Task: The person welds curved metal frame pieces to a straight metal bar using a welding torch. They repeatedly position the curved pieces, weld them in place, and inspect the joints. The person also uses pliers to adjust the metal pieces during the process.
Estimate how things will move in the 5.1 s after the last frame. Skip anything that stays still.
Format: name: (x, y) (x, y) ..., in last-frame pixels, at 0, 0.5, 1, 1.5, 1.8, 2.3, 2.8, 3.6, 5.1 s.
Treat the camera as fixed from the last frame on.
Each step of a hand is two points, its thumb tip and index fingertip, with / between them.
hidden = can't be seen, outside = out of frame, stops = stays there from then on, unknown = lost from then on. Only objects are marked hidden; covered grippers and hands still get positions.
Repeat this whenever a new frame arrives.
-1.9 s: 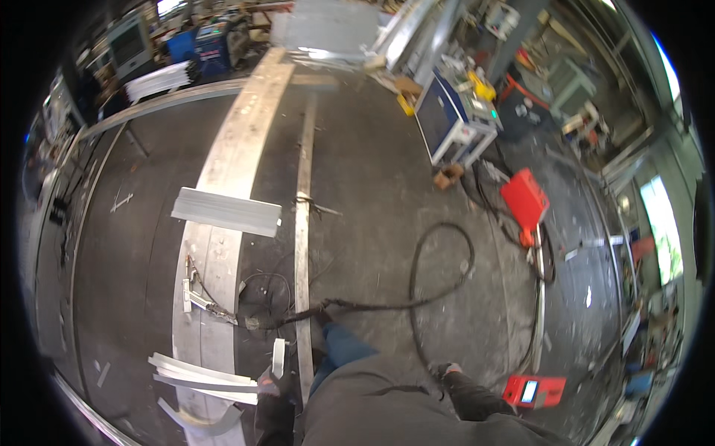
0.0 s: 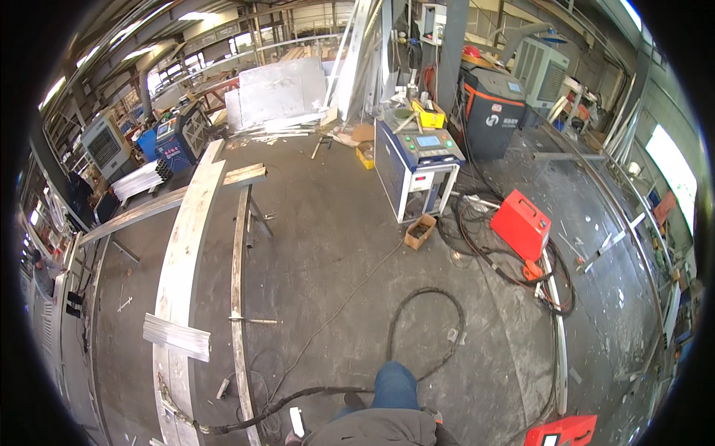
curved square metal tube: (297, 423) (366, 425) (432, 416) (424, 444) (427, 440) outside outside outside outside
left hand: (310, 426)/(304, 427) (352, 368)/(344, 375) (440, 401)/(443, 408) (422, 435)/(429, 435) (425, 435)/(433, 434) outside outside outside outside
right hand: (425, 409)/(422, 412) (449, 336)/(449, 340) (436, 289)/(440, 291) (356, 348)/(358, 347) (318, 421)/(320, 418) outside outside outside outside

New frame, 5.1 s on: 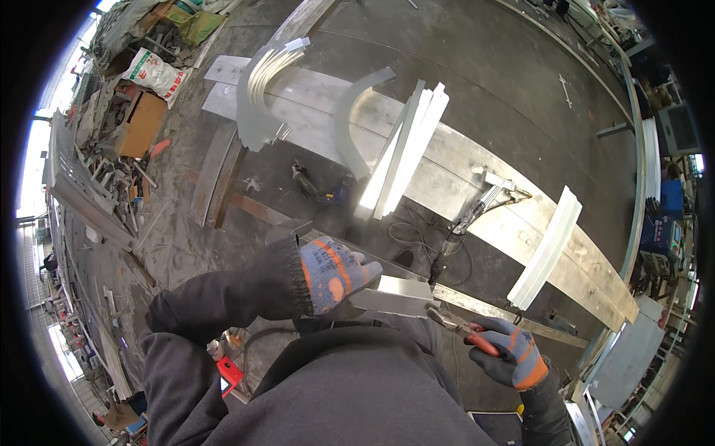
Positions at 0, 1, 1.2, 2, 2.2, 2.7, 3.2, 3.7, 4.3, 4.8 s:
curved square metal tube: (363, 292) (362, 288) (361, 291) (379, 228) (405, 210) (439, 211) (443, 214) (449, 212) (450, 222) (451, 222)
red-handled pliers: (463, 329) (459, 324) (461, 330) (482, 287) (494, 279) (523, 234) stops
silver welding torch with black cable: (487, 198) (487, 198) (487, 198) (487, 198) (487, 198) (487, 198) (492, 199) (512, 224) (494, 199) (491, 196)
left hand: (346, 299)/(373, 270) (348, 289)/(368, 268) (345, 291)/(364, 270) (363, 242)/(363, 237) (394, 225)/(394, 225) (437, 222)/(433, 223) (445, 224)/(437, 228) (451, 228)/(446, 235) (453, 236)/(444, 242) (455, 235)/(446, 241)
right hand: (473, 358)/(471, 338) (472, 352)/(476, 331) (472, 358)/(478, 339) (471, 306)/(464, 308) (485, 285)/(479, 287) (504, 240)/(518, 241) (479, 203)/(499, 211) (509, 252)/(493, 254) (508, 236)/(472, 243) (507, 232)/(480, 237)

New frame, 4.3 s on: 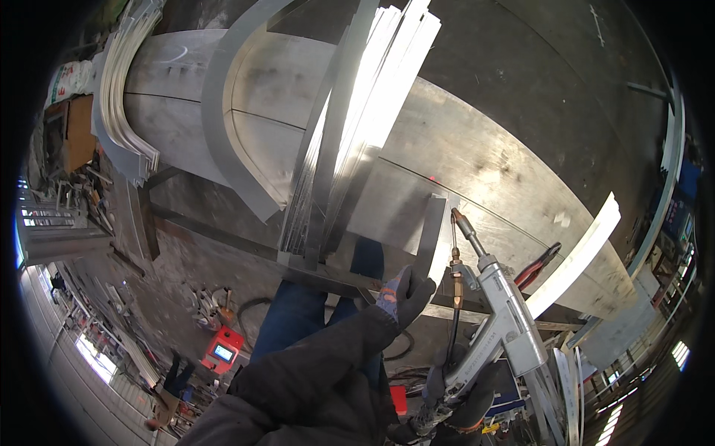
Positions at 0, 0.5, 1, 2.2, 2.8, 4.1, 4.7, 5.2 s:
curved square metal tube: (431, 254) (433, 256) (433, 256) (435, 253) (390, 251) (469, 379) (380, 397) (318, 393)
silver welding torch with black cable: (503, 318) (500, 312) (496, 312) (519, 325) (517, 204) (498, 199) stops
left hand: (431, 283)/(418, 288) (434, 284)/(420, 290) (434, 284)/(420, 289) (429, 283)/(421, 289) (379, 259)/(390, 269) (319, 203)/(294, 188) (259, 206)/(252, 177) (282, 350)/(313, 339)
right hand: (502, 363)/(446, 352) (505, 358)/(465, 332) (498, 355)/(438, 346) (482, 371)/(464, 347) (510, 219)/(520, 212) (430, 425)/(450, 421) (380, 428)/(396, 418) (352, 422)/(366, 415)

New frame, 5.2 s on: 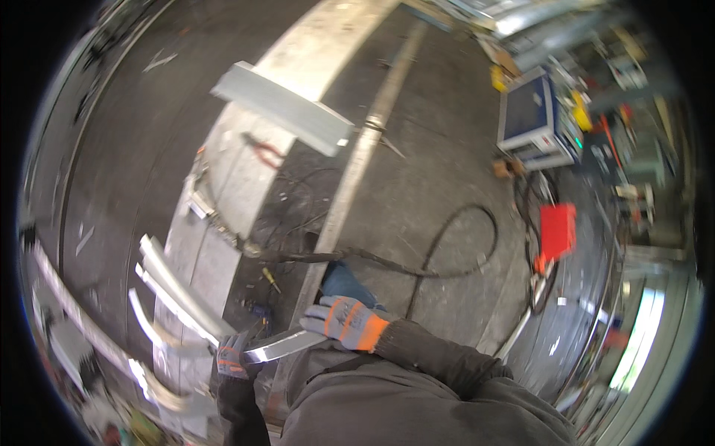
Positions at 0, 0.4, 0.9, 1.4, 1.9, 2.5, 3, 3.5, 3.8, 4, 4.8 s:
curved square metal tube: (284, 346) (308, 320) (305, 384) (325, 379) (347, 396) (341, 385) (266, 376) (250, 401) (234, 385) (225, 386) (232, 336)
yellow-handled screwdriver: (270, 279) (270, 279) (270, 279) (270, 279) (270, 279) (283, 289) (309, 308) (310, 288) (257, 304) (258, 312) (211, 242)
left hand: (261, 353)/(249, 332) (300, 349)/(296, 330) (326, 395)/(317, 393) (341, 391)/(329, 392) (348, 392)/(342, 395) (348, 384)/(337, 388) (285, 386)/(273, 386) (237, 415)/(235, 407) (221, 393)/(222, 382) (212, 401)/(204, 389) outside/(183, 438)
right hand: (324, 331)/(306, 318) (407, 344)/(407, 337) (418, 339)/(416, 338) (296, 313)/(295, 308) (288, 291)/(284, 283) (281, 284)/(280, 277) (321, 283)/(318, 275) (300, 284)/(298, 282) (261, 320)/(249, 305) (276, 333)/(266, 318) (290, 277)/(275, 254)

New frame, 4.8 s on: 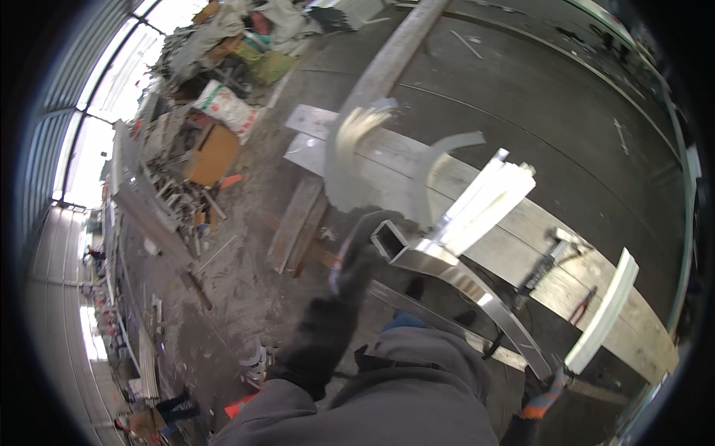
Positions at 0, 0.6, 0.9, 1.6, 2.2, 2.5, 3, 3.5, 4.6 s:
curved square metal tube: (464, 281) (507, 291) (493, 240) (485, 269) (484, 271) (486, 269) (491, 270) (489, 247) (482, 261)
yellow-handled screwdriver: (569, 306) (597, 277) (492, 317) (476, 334) (486, 346) (507, 353) (487, 332) hidden (487, 315)
left hand: (389, 256)/(392, 216) (418, 318)/(446, 301) (460, 306)/(469, 287) (476, 320)/(478, 322) (475, 325)/(466, 327) (476, 328)/(467, 329) (472, 311)/(471, 320) (464, 311)/(456, 311) (462, 318)/(462, 317)
right hand: (528, 367)/(548, 358) (577, 278)/(588, 267) (489, 301)/(488, 302) (473, 335)/(473, 332) (486, 365)/(482, 343) (490, 359)/(483, 342) (486, 344)/(482, 326) (521, 343)/(516, 329) (490, 325)/(481, 312)

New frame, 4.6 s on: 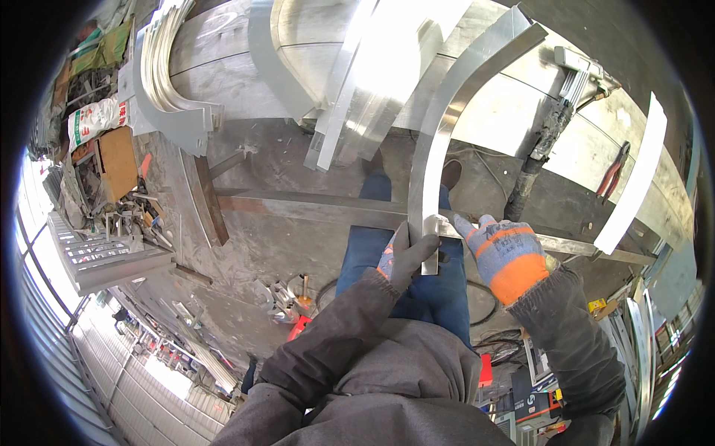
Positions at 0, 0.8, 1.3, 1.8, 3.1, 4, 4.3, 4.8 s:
curved square metal tube: (439, 123) (440, 108) (543, 225) (479, 216) (439, 308) (441, 295) (452, 289) (466, 230)
yellow-handled screwdriver: (475, 234) (469, 219) hidden hidden hidden hidden hidden hidden
left hand: (435, 237)/(436, 227) (431, 222)/(439, 215) (371, 250)/(381, 224) (171, 241)/(211, 169) (368, 139)/(377, 114) outside outside/(417, 16) (466, 93)/(466, 123)
right hand: (483, 245)/(464, 220) (468, 227)/(463, 207) (628, 208)/(628, 171) (577, 283)/(582, 258) (456, 415)/(484, 398) (460, 407)/(471, 397) (454, 411)/(467, 404) (477, 330)/(489, 313)

